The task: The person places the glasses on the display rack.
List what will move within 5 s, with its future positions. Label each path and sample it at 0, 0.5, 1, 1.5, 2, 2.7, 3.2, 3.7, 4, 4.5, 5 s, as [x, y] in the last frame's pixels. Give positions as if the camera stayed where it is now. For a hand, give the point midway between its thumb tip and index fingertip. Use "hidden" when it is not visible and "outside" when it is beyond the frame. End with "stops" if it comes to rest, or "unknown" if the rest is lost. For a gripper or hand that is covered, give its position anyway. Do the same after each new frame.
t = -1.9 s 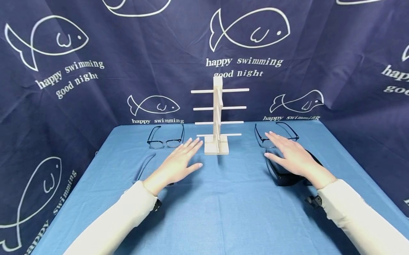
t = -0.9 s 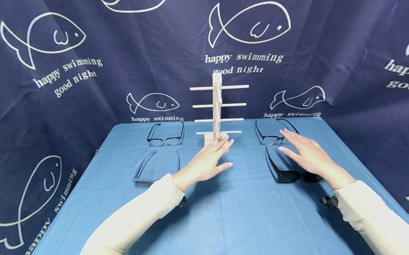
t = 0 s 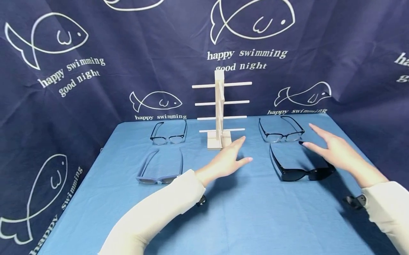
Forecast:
black sunglasses: [306, 172] [306, 172] [306, 172] [306, 172] [308, 172] [307, 173] [306, 170] [304, 168] [301, 167] [296, 166] [290, 165]
left hand: [253, 147] [259, 151] [271, 151] [279, 157] [283, 161] [283, 163] [282, 160] [279, 158] [276, 157] [273, 155] [268, 153]
right hand: [311, 132] [326, 137] [332, 147] [333, 155] [331, 160] [330, 159] [330, 156] [330, 155] [328, 155] [326, 154] [322, 152]

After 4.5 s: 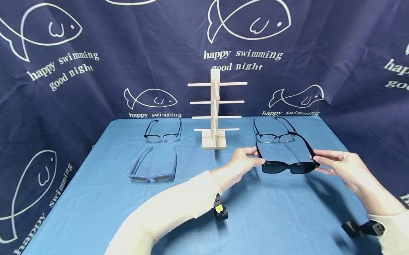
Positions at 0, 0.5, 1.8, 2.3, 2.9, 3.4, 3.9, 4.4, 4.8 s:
black sunglasses: [288, 166] [283, 164] [267, 163] [259, 165] [247, 164] [239, 162] [233, 160] [226, 157] [223, 154]
left hand: [266, 155] [261, 153] [244, 153] [237, 155] [225, 154] [218, 153] [211, 150] [205, 148] [203, 145]
right hand: [318, 155] [314, 153] [295, 150] [286, 153] [274, 152] [266, 150] [262, 149] [254, 147] [251, 144]

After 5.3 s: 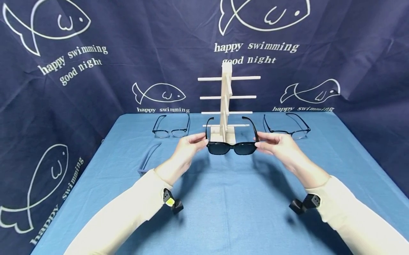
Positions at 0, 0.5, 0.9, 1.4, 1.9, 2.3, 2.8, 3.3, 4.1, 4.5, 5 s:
black sunglasses: [231, 147] [230, 144] [230, 139] [228, 136] [227, 135] [226, 137] [226, 138] stops
left hand: [211, 138] [210, 137] [210, 132] [209, 129] [209, 130] [209, 131] [208, 133] stops
right hand: [260, 139] [259, 136] [257, 132] [255, 130] [254, 129] [253, 131] [252, 132] [252, 133] [252, 133] stops

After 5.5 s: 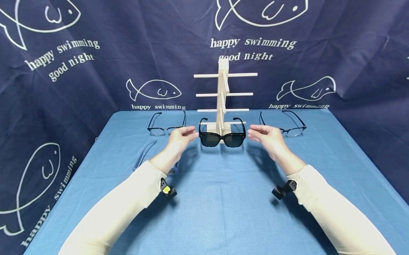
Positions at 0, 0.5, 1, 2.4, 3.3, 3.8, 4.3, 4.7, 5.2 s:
left hand: [200, 131] [197, 130] [195, 130] [166, 136] [147, 148] [141, 155] [140, 161] stops
right hand: [254, 128] [254, 124] [245, 125] [216, 138] [192, 151] [182, 161] stops

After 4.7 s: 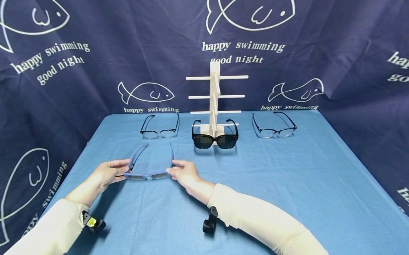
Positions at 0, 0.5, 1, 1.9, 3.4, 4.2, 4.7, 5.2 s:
blue-framed sunglasses: [149, 176] [149, 176] [147, 167] [152, 159] [176, 143] [189, 141] [194, 141] [200, 139]
left hand: [133, 166] [132, 166] [130, 158] [132, 147] [156, 132] [168, 129] [173, 128] [179, 127]
right hand: [172, 166] [173, 165] [174, 157] [181, 146] [207, 131] [220, 130] [225, 130] [232, 128]

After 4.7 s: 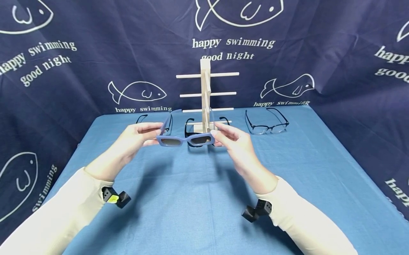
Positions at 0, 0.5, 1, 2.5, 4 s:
blue-framed sunglasses: [185, 140] [192, 137] [202, 132] [207, 122] [208, 124]
left hand: [165, 128] [171, 126] [179, 121] [186, 116] [188, 118]
right hand: [217, 127] [224, 126] [232, 122] [233, 112] [235, 116]

